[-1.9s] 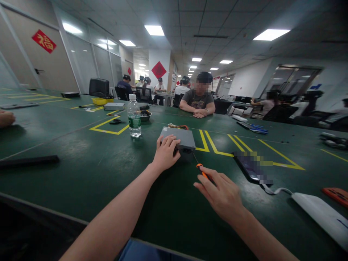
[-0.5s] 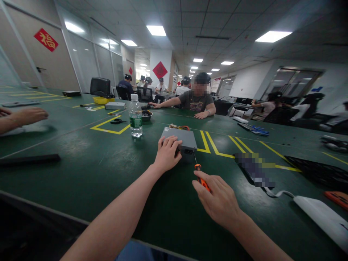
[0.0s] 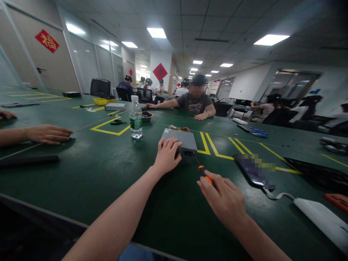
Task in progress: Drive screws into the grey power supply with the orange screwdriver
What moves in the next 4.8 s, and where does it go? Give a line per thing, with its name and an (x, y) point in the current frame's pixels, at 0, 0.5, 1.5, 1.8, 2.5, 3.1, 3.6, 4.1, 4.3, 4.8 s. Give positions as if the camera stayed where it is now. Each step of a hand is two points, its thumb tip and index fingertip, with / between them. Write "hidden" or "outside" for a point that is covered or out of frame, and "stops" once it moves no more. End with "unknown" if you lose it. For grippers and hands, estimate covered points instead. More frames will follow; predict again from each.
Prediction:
right hand: (202, 184)/(200, 180) (203, 182)/(204, 178) (202, 183)/(200, 177) (205, 181)/(205, 177) (208, 180)/(204, 174) (202, 183)/(200, 178) (204, 181)/(205, 172) (206, 179)/(205, 174) (205, 179)/(206, 178) (205, 182)/(201, 177)

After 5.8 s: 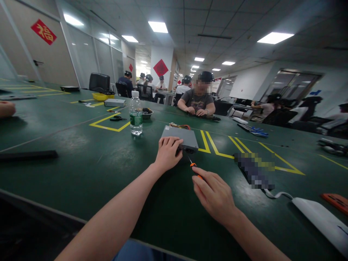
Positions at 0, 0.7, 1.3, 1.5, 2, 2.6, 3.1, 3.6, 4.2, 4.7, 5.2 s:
orange and black screwdriver: (194, 167) (200, 163) (201, 163) (200, 163) (188, 168) (193, 166) (188, 164) (191, 165) (195, 162) (190, 164) (189, 164)
right hand: (197, 183)/(193, 180) (204, 174)/(202, 169) (205, 175)/(202, 170) (205, 175)/(202, 170) (191, 185)/(182, 179) (198, 182)/(190, 176) (190, 182)/(182, 178) (193, 182)/(185, 176) (194, 175)/(192, 169) (191, 177)/(189, 174) (191, 176)/(188, 174)

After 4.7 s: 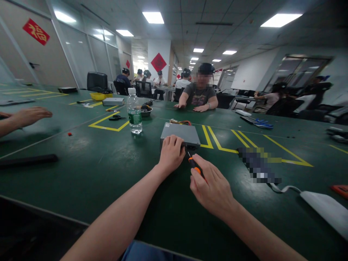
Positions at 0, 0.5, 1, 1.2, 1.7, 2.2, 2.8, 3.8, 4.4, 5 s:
orange and black screwdriver: (192, 162) (191, 163) (194, 161) (196, 161) (214, 163) (218, 159) (208, 162) (207, 163) (206, 167) (209, 166)
right hand: (193, 176)/(191, 173) (194, 175)/(190, 173) (191, 173)/(194, 170) (196, 173)/(197, 168) (222, 170)/(223, 166) (227, 165)/(228, 160) (209, 174)/(211, 168) (210, 177)/(208, 168) (210, 178)/(206, 177) (216, 176)/(211, 174)

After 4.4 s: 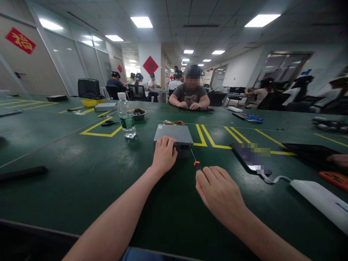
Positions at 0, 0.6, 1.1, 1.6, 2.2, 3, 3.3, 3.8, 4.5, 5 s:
right hand: (201, 176)/(198, 175) (207, 174)/(203, 172) (206, 176)/(196, 170) (204, 177)/(196, 169) (204, 177)/(191, 167) (206, 173)/(196, 166) (205, 174)/(196, 167) (203, 176)/(196, 169) (200, 173)/(197, 167) (199, 172)/(198, 165)

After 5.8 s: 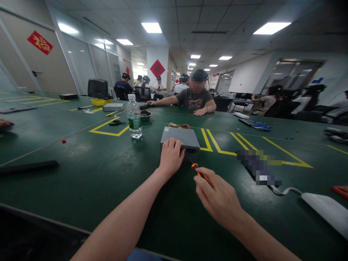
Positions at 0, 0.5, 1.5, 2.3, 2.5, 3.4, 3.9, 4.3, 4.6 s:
right hand: (201, 184)/(195, 179) (202, 183)/(195, 178) (201, 182)/(195, 177) (201, 181)/(196, 174) (203, 180)/(199, 173) (192, 185)/(188, 181) (195, 184)/(189, 180) (194, 190)/(186, 178) (198, 182)/(196, 174)

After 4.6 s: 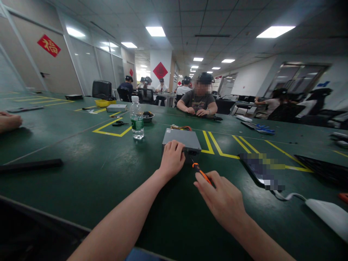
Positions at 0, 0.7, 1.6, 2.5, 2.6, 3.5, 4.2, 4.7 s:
right hand: (199, 183)/(197, 176) (204, 180)/(200, 171) (201, 179)/(200, 174) (195, 183)/(188, 180) (194, 181)/(193, 177) (201, 176)/(205, 176) (198, 179)/(205, 178) (201, 178)/(200, 178)

